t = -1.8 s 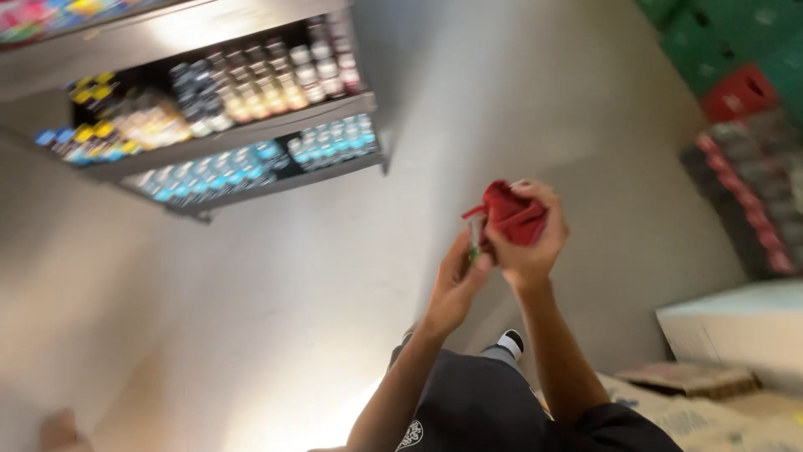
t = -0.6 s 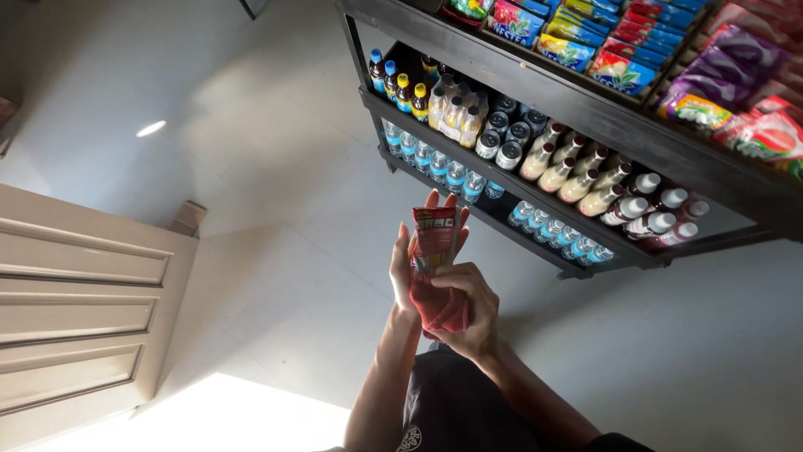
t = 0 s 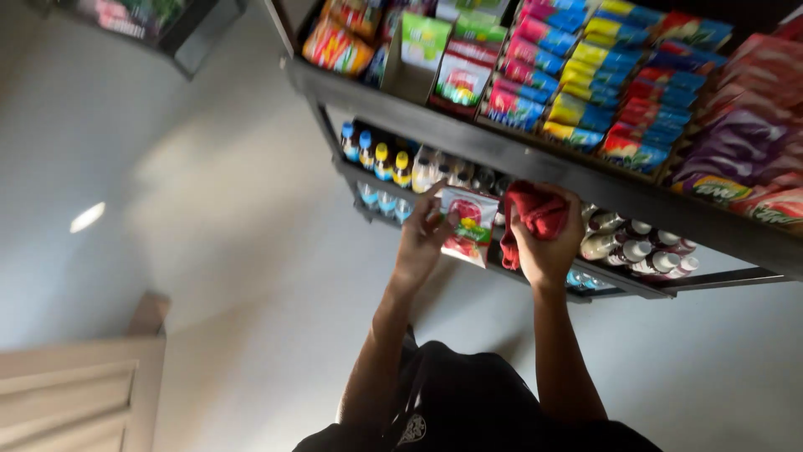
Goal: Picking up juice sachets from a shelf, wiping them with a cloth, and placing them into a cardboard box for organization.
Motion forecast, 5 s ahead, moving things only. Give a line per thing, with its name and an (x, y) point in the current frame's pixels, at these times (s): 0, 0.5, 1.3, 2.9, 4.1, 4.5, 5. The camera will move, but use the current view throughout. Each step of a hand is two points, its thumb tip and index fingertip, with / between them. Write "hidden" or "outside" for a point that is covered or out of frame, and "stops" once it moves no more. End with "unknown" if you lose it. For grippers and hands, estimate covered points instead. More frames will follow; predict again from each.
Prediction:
red cloth: (534, 213) (492, 151) (504, 146) (497, 162) (692, 445) outside outside
red and white juice sachet: (465, 226) (460, 61) (469, 83) (473, 80) (473, 80) hidden hidden
left hand: (456, 218)/(445, 184) (442, 48)/(440, 47) (464, 71)/(476, 40) (470, 77)/(481, 39) unknown
right hand: (515, 217)/(540, 191) (475, 144)/(502, 124) (485, 137)/(515, 120) (480, 156)/(509, 139) (652, 416)/(723, 426) outside outside

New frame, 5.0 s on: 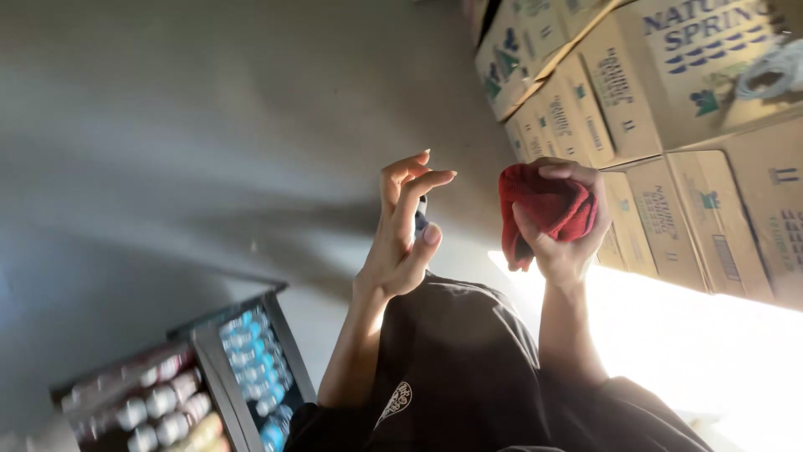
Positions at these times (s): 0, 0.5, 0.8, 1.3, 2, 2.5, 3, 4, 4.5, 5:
red cloth: (543, 208) (631, 27) outside outside outside outside (538, 272) outside outside outside
green and white juice sachet: hidden hidden outside outside outside outside (581, 224) outside outside outside
left hand: (438, 231)/(448, 178) outside outside outside outside outside (614, 205)/(581, 279) outside outside outside
right hand: (515, 207)/(550, 173) (609, 21)/outside outside outside outside outside (557, 254)/(552, 288) outside outside outside

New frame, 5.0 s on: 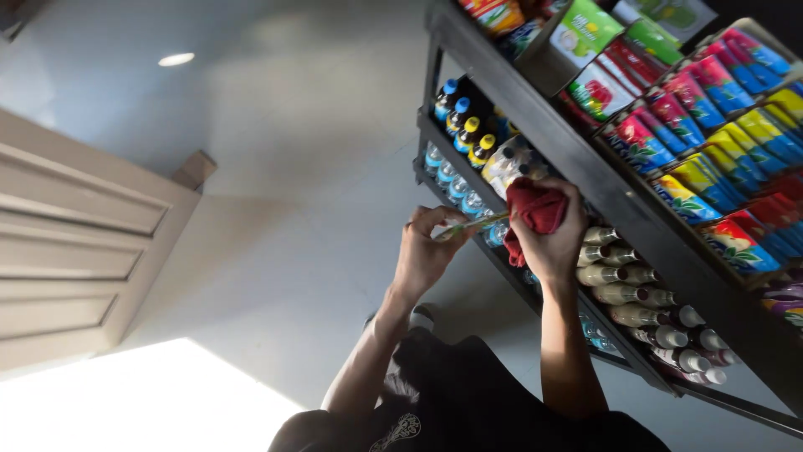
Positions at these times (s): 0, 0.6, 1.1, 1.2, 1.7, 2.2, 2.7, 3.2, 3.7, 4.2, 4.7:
red cloth: (533, 211) (579, 137) (557, 116) (543, 104) (518, 151) (596, 347) outside outside outside outside outside
green and white juice sachet: (472, 226) (552, 20) outside (577, 3) outside (617, 46) hidden hidden hidden hidden hidden
left hand: (470, 231)/(465, 219) (540, 32)/(546, 14) (564, 5)/outside (563, 13)/outside (572, 43)/(583, 35) (567, 370)/(618, 333) outside outside outside outside outside
right hand: (515, 211)/(539, 184) (560, 136)/(601, 114) (535, 119)/(579, 94) (522, 115)/(566, 81) (497, 157)/(542, 132) (560, 334)/(650, 360) outside outside outside outside outside

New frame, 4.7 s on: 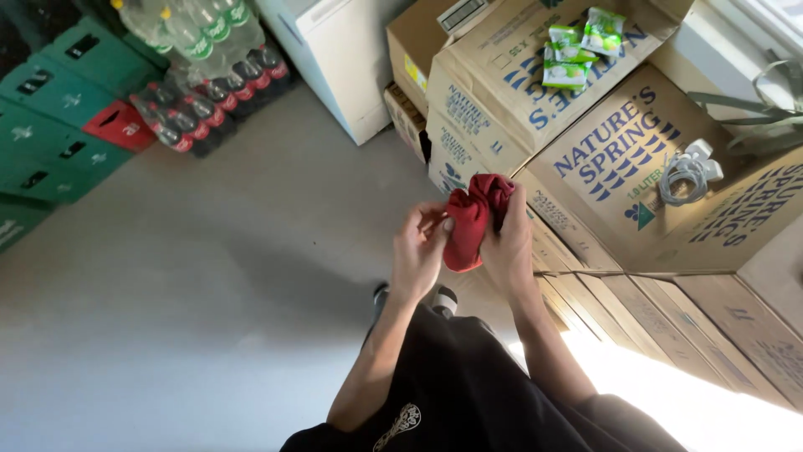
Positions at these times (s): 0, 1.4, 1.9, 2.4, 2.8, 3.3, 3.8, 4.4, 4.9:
red cloth: (474, 220) outside (584, 39) (649, 66) (624, 33) (433, 157) outside outside outside
green and white juice sachet: (563, 38) (563, 38) (563, 38) (547, 40) (522, 37) (423, 176) outside outside outside
left hand: (452, 222)/(445, 199) outside (558, 13)/(554, 19) (543, 53)/(528, 47) (509, 44)/(509, 44) (418, 182)/(400, 159) outside outside outside
right hand: (481, 206)/(494, 182) outside (596, 12)/(619, 14) (661, 58)/(675, 41) (623, 21)/(647, 2) (438, 177)/(422, 138) outside outside outside

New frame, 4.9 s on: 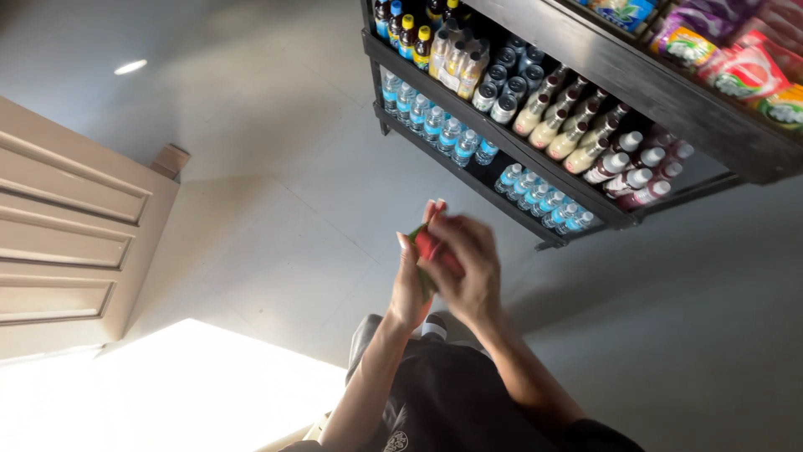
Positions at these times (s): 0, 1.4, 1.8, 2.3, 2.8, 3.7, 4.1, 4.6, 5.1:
red cloth: (438, 247) outside outside outside outside (461, 100) (498, 345) outside outside
green and white juice sachet: (419, 251) outside outside outside outside outside hidden hidden hidden
left hand: (394, 239)/(429, 208) outside outside outside outside (453, 60)/(471, 81) (505, 296)/(518, 324) outside outside
right hand: (424, 255)/(437, 221) outside outside outside outside (475, 89)/(500, 100) (517, 347)/(543, 364) outside outside

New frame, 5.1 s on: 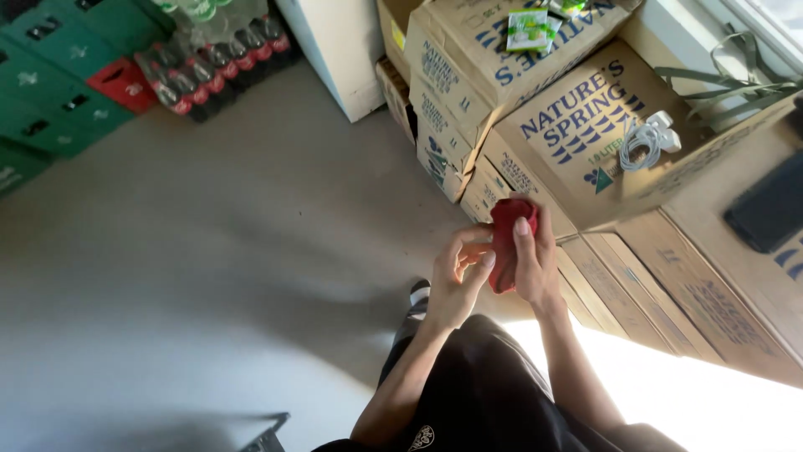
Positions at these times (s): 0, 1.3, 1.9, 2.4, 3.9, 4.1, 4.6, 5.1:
red cloth: (511, 241) (563, 15) (383, 40) (310, 307) outside outside outside outside
green and white juice sachet: (527, 30) outside outside (219, 332) outside outside outside outside
left hand: (492, 253)/(488, 230) (515, 36)/(505, 41) (363, 35)/(352, 27) (286, 345)/(242, 314) outside outside outside outside
right hand: (522, 218)/(514, 199) outside (377, 44)/(373, 24) (304, 315)/(283, 303) outside outside outside outside

